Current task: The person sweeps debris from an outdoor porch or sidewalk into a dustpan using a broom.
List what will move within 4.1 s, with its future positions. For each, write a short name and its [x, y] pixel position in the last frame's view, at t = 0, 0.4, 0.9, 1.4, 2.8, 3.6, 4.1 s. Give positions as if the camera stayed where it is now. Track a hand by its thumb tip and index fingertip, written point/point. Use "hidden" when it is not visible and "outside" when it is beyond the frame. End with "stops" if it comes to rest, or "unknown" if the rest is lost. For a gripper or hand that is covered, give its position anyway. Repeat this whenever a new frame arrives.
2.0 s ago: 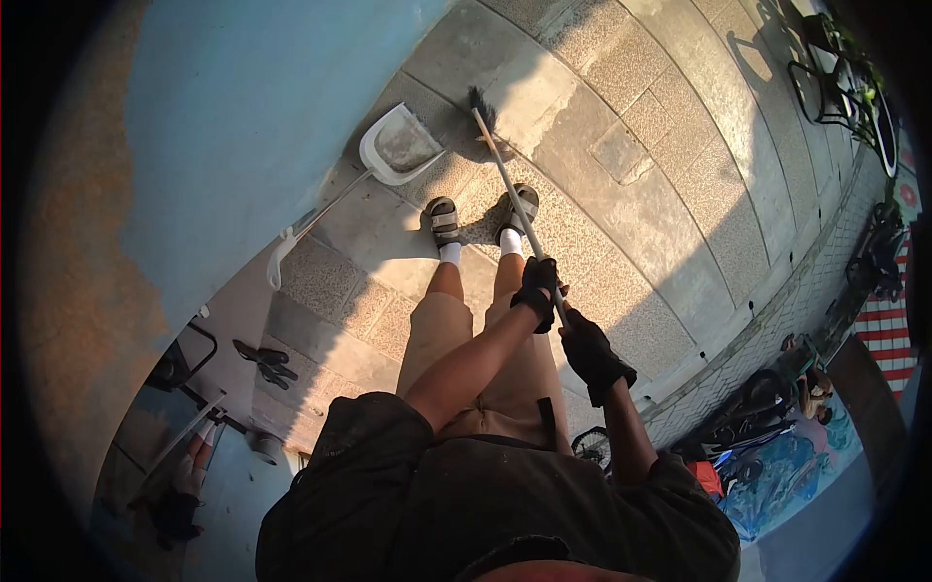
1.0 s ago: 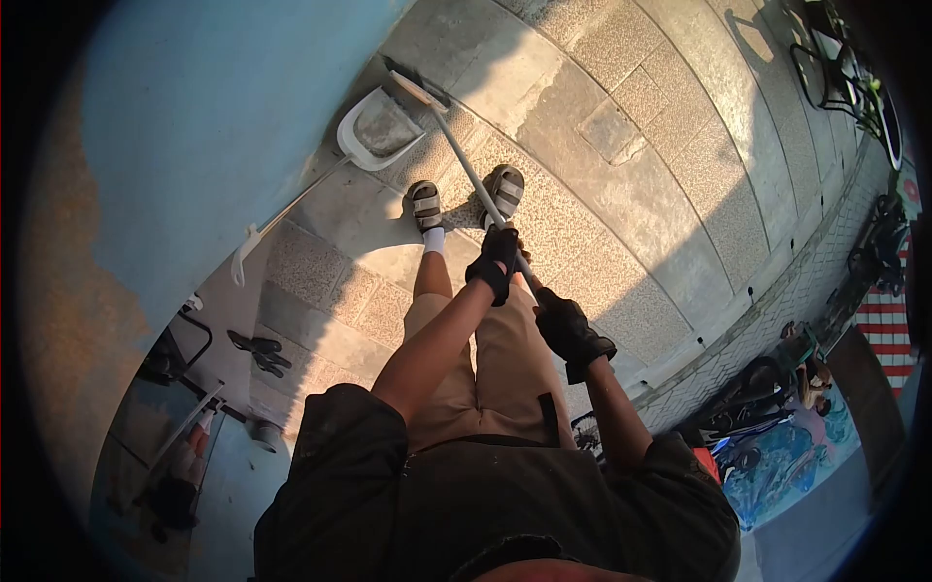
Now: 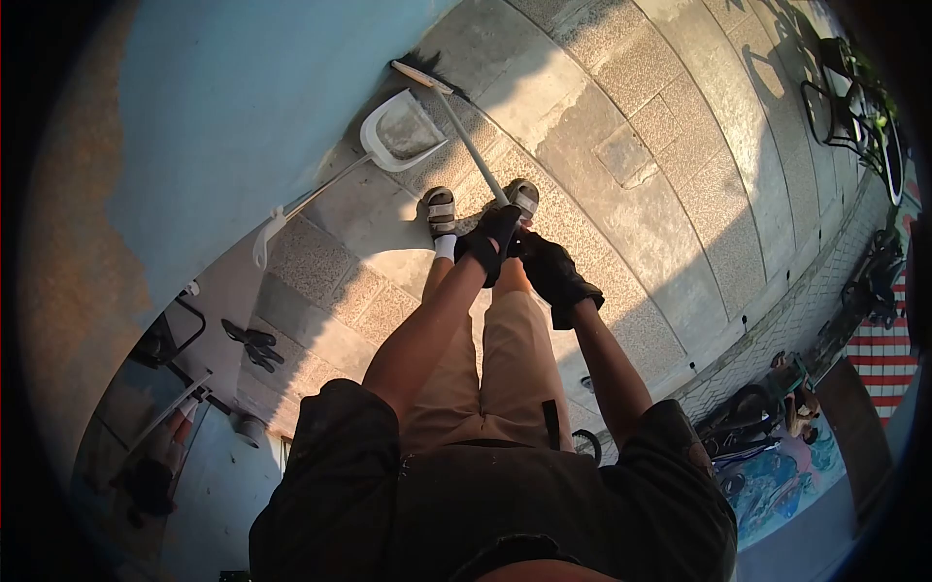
long-handled broom with black bristles: [475, 154] [471, 155] [565, 168] [539, 131] [571, 149] [547, 95] [495, 81]
left hand: [518, 213]/[526, 222] [525, 218]/[524, 222] [588, 221]/[580, 220] [538, 149]/[534, 159] [566, 208]/[563, 205] [551, 143]/[544, 133] [502, 124]/[503, 124]
right hand: [529, 255]/[524, 245] [524, 265]/[523, 244] [563, 315]/[574, 283] [532, 199]/[529, 198] [535, 286]/[554, 250] [533, 208]/[546, 180] [481, 153]/[495, 153]

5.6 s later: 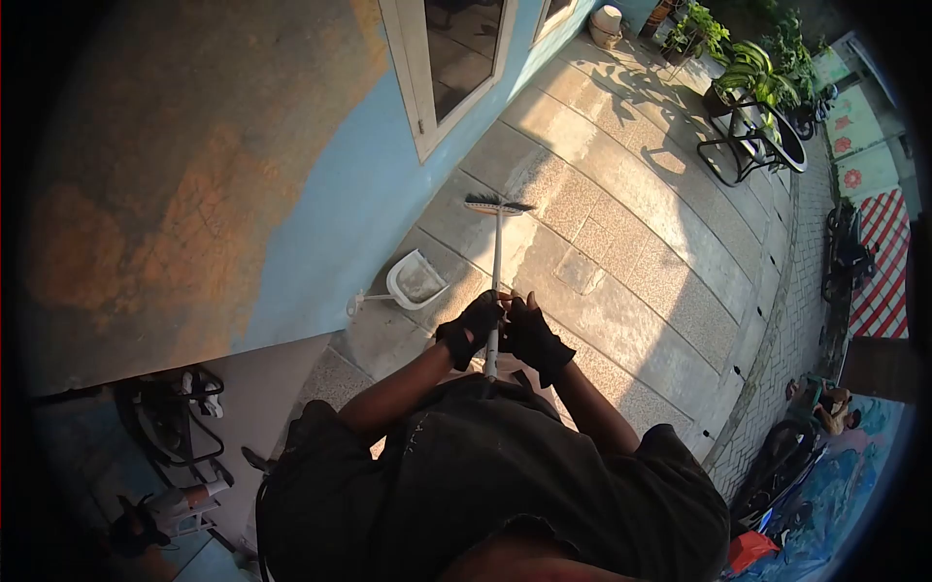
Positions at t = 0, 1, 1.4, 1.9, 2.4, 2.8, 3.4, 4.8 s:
long-handled broom with black bristles: [497, 269] [589, 424] [593, 481] [625, 496] [659, 502] [686, 490] [649, 452] [701, 496]
left hand: [503, 307]/[509, 297] [571, 500]/[593, 480] [572, 543]/[585, 532] [594, 556]/[599, 550] [635, 547]/[639, 544] [677, 519]/[677, 517] [651, 486]/[652, 483] [690, 530]/[692, 527]
right hand: [527, 295]/[501, 297] [576, 418]/[564, 420] [585, 465]/[579, 470] [605, 485]/[602, 490] [641, 489]/[638, 491] [666, 485]/[664, 486] [617, 450]/[615, 453] [685, 501]/[684, 502]

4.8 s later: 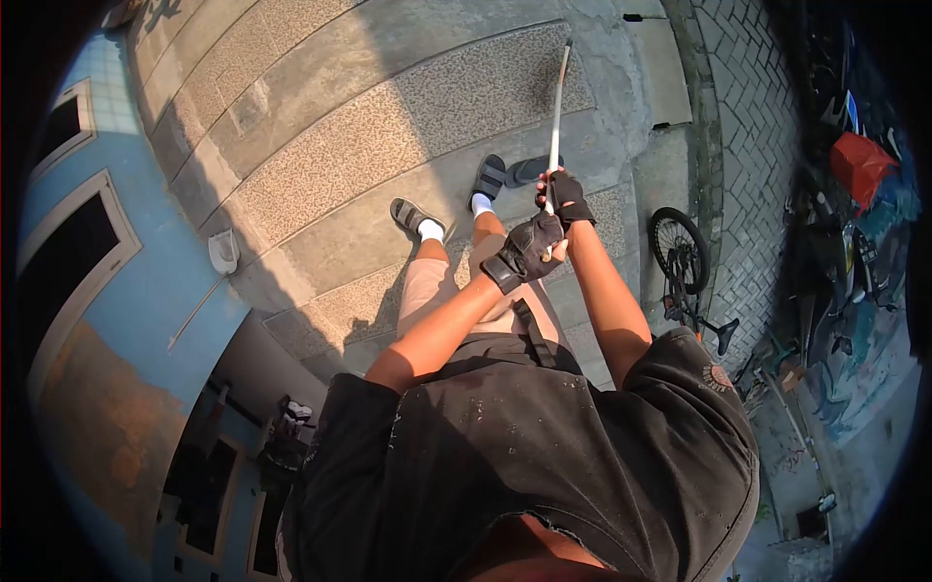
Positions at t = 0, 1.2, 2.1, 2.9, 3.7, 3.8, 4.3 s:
long-handled broom with black bristles: [555, 143] [391, 231] [523, 160] [553, 150] [528, 125] [540, 104] [318, 148]
left hand: [561, 245]/[556, 236] [401, 297]/[399, 296] [532, 234]/[527, 229] [564, 210]/[560, 204] [543, 227]/[535, 219] [535, 174]/[530, 166] [331, 181]/[333, 187]
right hand: [548, 170]/[548, 171] [396, 241]/[401, 248] [513, 175]/[512, 182] [538, 166]/[534, 172] [529, 156]/[528, 156] [533, 125]/[534, 128] [338, 165]/[335, 173]

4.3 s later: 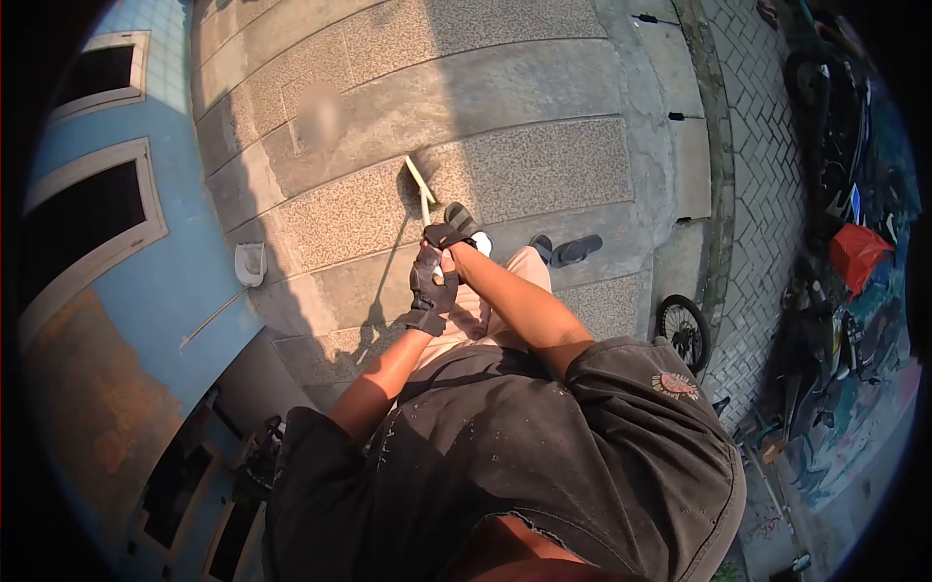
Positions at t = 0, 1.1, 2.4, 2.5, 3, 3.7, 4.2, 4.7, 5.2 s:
long-handled broom with black bristles: [425, 210] [633, 127] [629, 131] [648, 124] [405, 158] [560, 118] [453, 134] [490, 128] [263, 200]
left hand: [453, 253]/[450, 257] [662, 167]/[659, 172] [679, 194]/[675, 189] [674, 184]/[667, 181] [432, 199]/[431, 189] [564, 145]/[558, 151] [499, 167]/[496, 162] [466, 156]/[459, 163] [270, 227]/[269, 224]
right hand: [427, 226]/[424, 233] [594, 166]/[592, 174] [611, 166]/[614, 171] [620, 160]/[623, 165] [414, 191]/[416, 194] [552, 146]/[546, 154] [462, 164]/[462, 165] [497, 186]/[499, 179] [289, 213]/[288, 219]

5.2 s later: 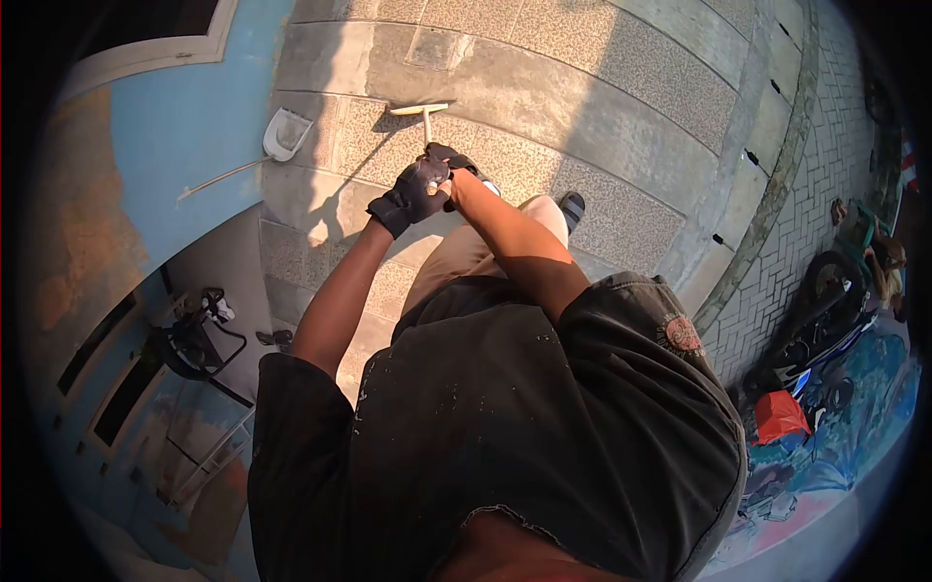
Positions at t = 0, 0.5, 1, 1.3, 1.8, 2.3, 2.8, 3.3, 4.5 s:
long-handled broom with black bristles: [428, 129] [522, 169] [411, 142] [287, 124] [374, 133] [295, 105] [220, 101] [304, 85] [353, 90]
left hand: [449, 181]/[448, 177] [514, 224]/[514, 219] [392, 179]/[387, 177] [280, 165]/[279, 164] [329, 188]/[327, 186] [245, 141]/[245, 142] [207, 142]/[208, 139] [259, 130]/[258, 130] [346, 159]/[345, 144]
right hand: [429, 150]/[427, 157] [512, 181]/[498, 188] [411, 193]/[420, 185] [314, 179]/[315, 169] [379, 178]/[380, 174] [304, 160]/[310, 150] [231, 126]/[230, 133] [321, 103]/[308, 110] [388, 106]/[382, 115]

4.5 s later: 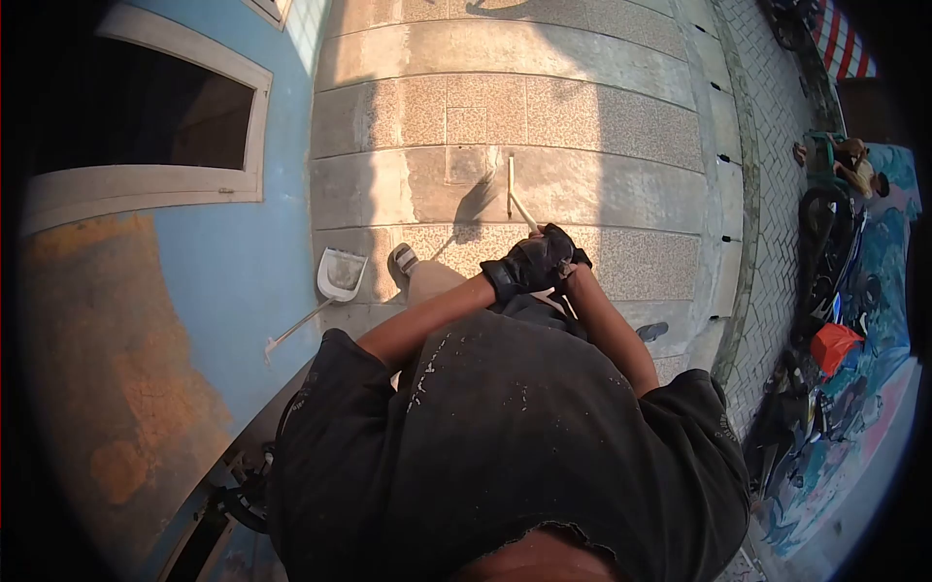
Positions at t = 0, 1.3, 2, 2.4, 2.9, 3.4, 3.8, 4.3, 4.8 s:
long-handled broom with black bristles: [526, 215] [656, 125] [736, 157] [753, 161] [727, 152] [748, 151] [698, 142] [616, 121] [671, 141]
left hand: [571, 271]/[564, 260] [856, 178]/[854, 173] [773, 198]/[766, 193] [780, 189]/[777, 188] [752, 172]/[752, 172] [773, 180]/[771, 179] [722, 162]/[722, 159] [663, 143]/[661, 143] [705, 160]/[703, 156]
right hand: [537, 225]/[540, 234] [668, 134]/[674, 137] [734, 168]/[740, 174] [745, 177]/[747, 181] [711, 168]/[714, 173] [740, 165]/[745, 169] [685, 156]/[687, 160] [611, 141]/[617, 146] [656, 158]/[659, 162]

